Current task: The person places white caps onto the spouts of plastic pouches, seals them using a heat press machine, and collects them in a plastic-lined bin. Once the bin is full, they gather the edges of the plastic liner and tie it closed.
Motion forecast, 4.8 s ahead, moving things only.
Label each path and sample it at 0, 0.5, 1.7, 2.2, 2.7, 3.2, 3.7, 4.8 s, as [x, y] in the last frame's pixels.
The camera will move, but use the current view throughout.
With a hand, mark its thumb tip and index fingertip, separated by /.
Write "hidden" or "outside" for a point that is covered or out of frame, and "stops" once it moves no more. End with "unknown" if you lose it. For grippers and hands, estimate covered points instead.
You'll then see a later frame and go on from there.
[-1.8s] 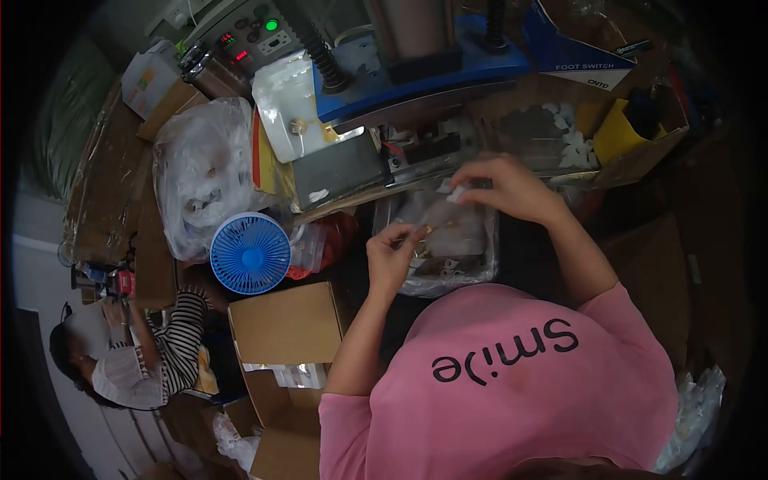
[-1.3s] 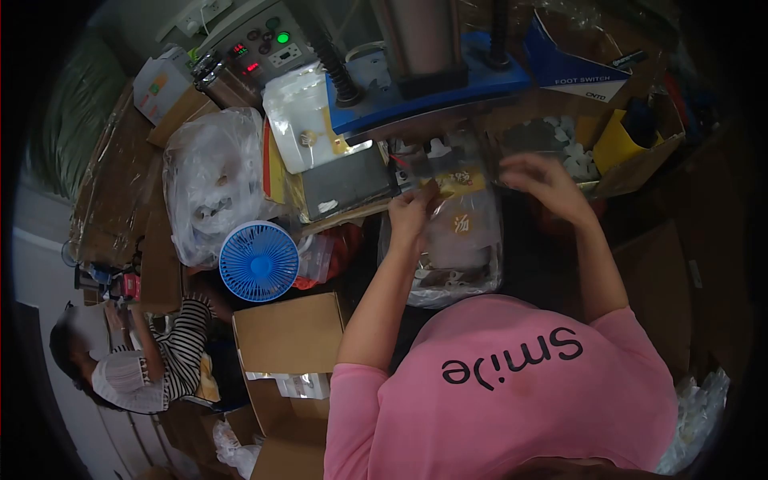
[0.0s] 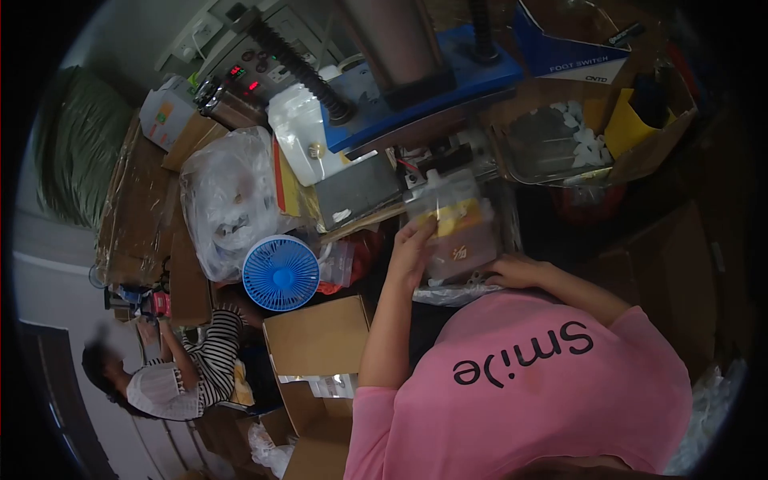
clear spouted pouches with yellow labels: [454, 221] [402, 279] [449, 279] [429, 297] [448, 276] [441, 274] [383, 242] [335, 166]
left hand: [435, 221]/[440, 217] [388, 285]/[391, 279] [427, 268]/[421, 251] [402, 303]/[403, 290] [425, 275]/[421, 260] [417, 277]/[404, 258] [362, 259]/[362, 255] [332, 192]/[295, 203]
right hand: [489, 285]/[484, 274] [472, 233]/[470, 199] [463, 267]/[451, 244] [473, 220]/[473, 194] [470, 241]/[468, 227] [453, 277]/[435, 245] [451, 254]/[438, 220] [465, 286]/[462, 273]

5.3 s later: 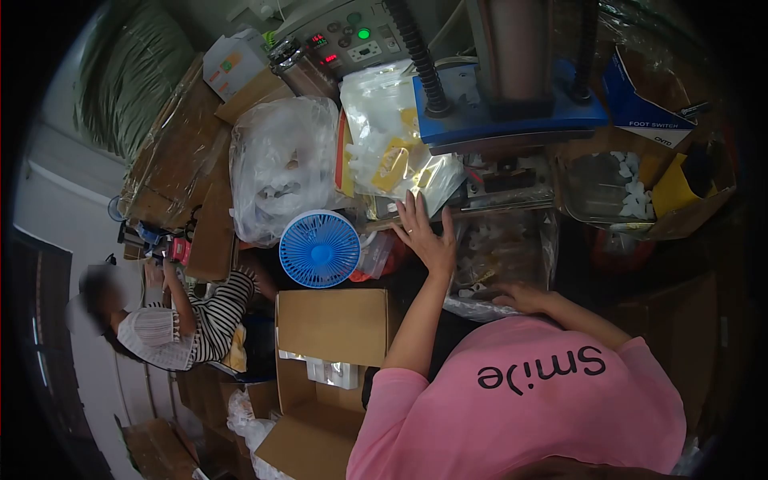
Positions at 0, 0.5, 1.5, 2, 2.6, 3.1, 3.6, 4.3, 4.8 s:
left hand: [444, 211]/[416, 194] [434, 265]/[423, 255] [415, 271]/[418, 272] [380, 275]/[389, 278] [409, 246]/[416, 238] [386, 267]/[386, 264] [409, 259]/[413, 244] [364, 256]/[375, 261] [492, 282]/[498, 258]
right hand: [496, 302]/[492, 285] [549, 230]/[560, 208] [589, 251]/[584, 243] [609, 258]/[603, 262] [603, 261]/[599, 266] [606, 249]/[601, 247] [599, 245]/[597, 242] [620, 239]/[616, 235] [532, 268]/[533, 274]

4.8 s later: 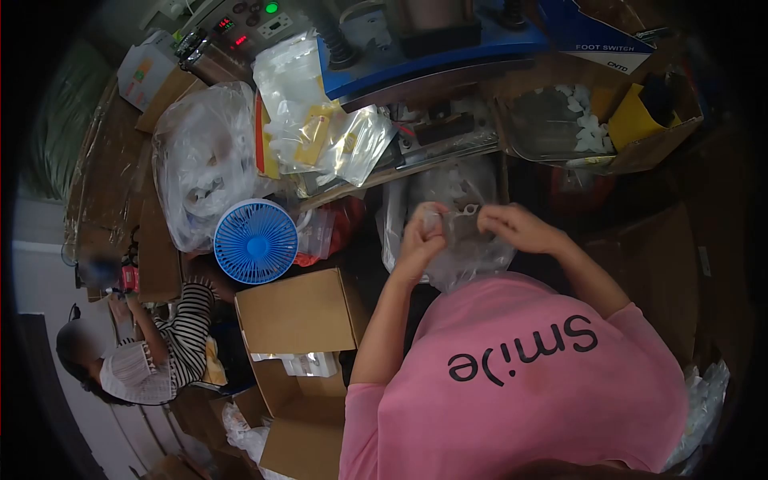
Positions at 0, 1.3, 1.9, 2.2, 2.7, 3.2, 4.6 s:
clear plastic bag filled with pouches: [449, 226] [429, 242] [433, 237] [432, 233] stops
left hand: [443, 241]/[445, 214] [446, 216]/[454, 223] [445, 244]/[451, 236] [436, 230]/[428, 224] [411, 243]/[405, 247] [450, 218]/[450, 208] [458, 229]/[458, 225]
right hand: [485, 219]/[487, 225] [462, 230]/[463, 229] [455, 234]/[439, 231] [459, 219]/[445, 212] [467, 219]/[462, 221] [457, 217]/[455, 215] [456, 209]/[450, 206]

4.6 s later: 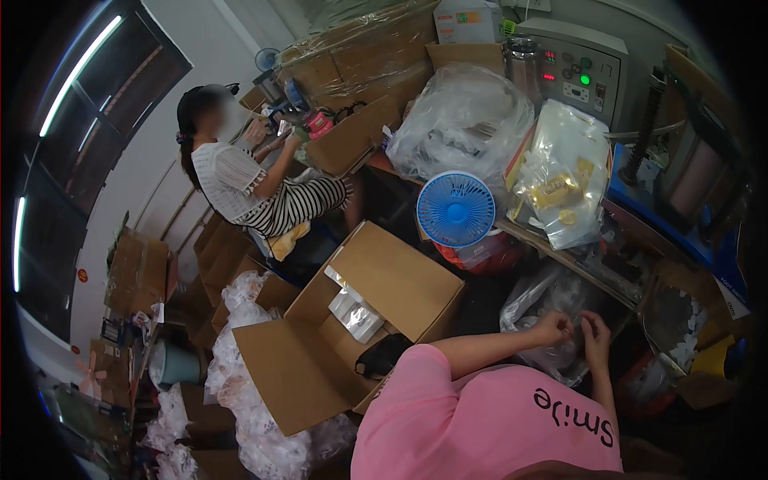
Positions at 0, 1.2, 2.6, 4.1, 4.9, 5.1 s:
clear plastic bag filled with pouches: [550, 320] [550, 320] [554, 322] [566, 339] [581, 310] [624, 362]
left hand: [567, 336]/[569, 334] [557, 322]/[549, 318] [560, 319]/[557, 333] [581, 282]/[584, 280] [605, 291]/[606, 292] [601, 333]/[601, 336]
right hand: [584, 321]/[582, 316] [578, 322]/[575, 322] [568, 314]/[568, 316] [569, 399]/[558, 394] [578, 462]/[581, 439] unknown

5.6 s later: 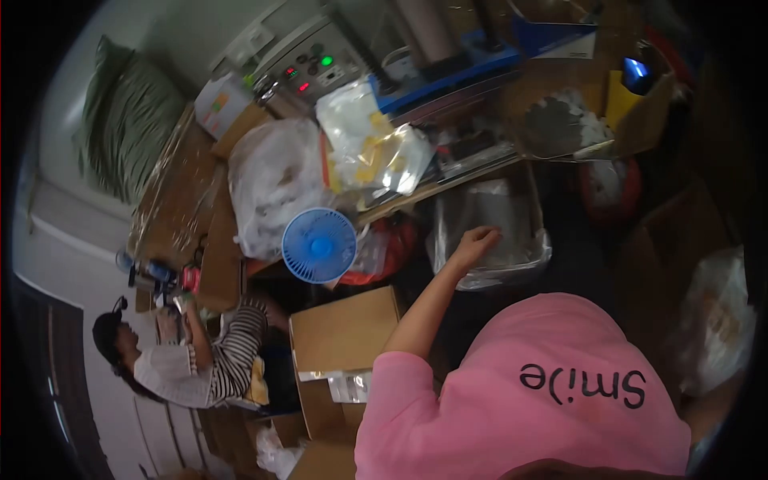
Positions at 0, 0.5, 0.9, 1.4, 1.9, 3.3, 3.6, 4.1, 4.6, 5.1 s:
clear plastic bag filled with pouches: [713, 322] [665, 479] hidden hidden hidden hidden hidden hidden hidden hidden
empty clear plastic liner bag: [492, 230] [492, 230] [492, 230] [492, 230] [485, 243] [468, 241] [465, 243] [468, 249] stops

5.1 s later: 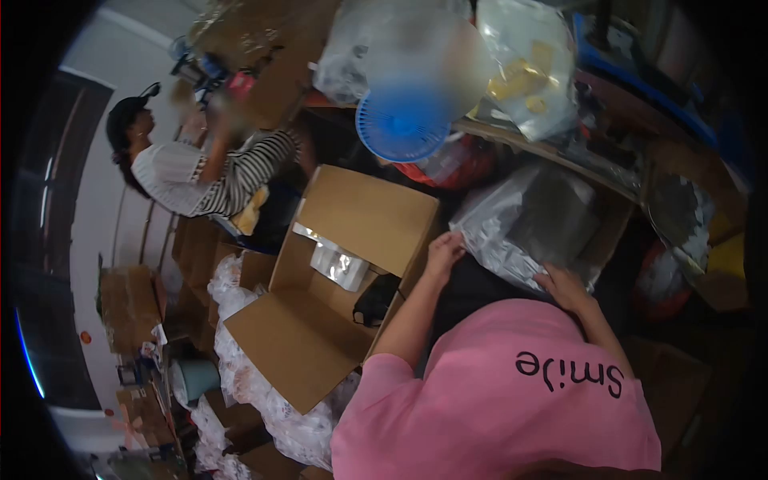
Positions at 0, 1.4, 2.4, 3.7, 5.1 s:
empty clear plastic liner bag: [526, 226] [527, 222] [533, 232] [549, 248] [545, 252]
left hand: [460, 233]/[462, 234] [489, 240]/[485, 245] [466, 235]/[465, 238] [457, 250]/[460, 250] [511, 171]/[497, 166]
right hand: [539, 277]/[543, 266] [497, 241]/[499, 245] [586, 245]/[585, 233] [580, 335]/[575, 321] [629, 226]/[643, 220]

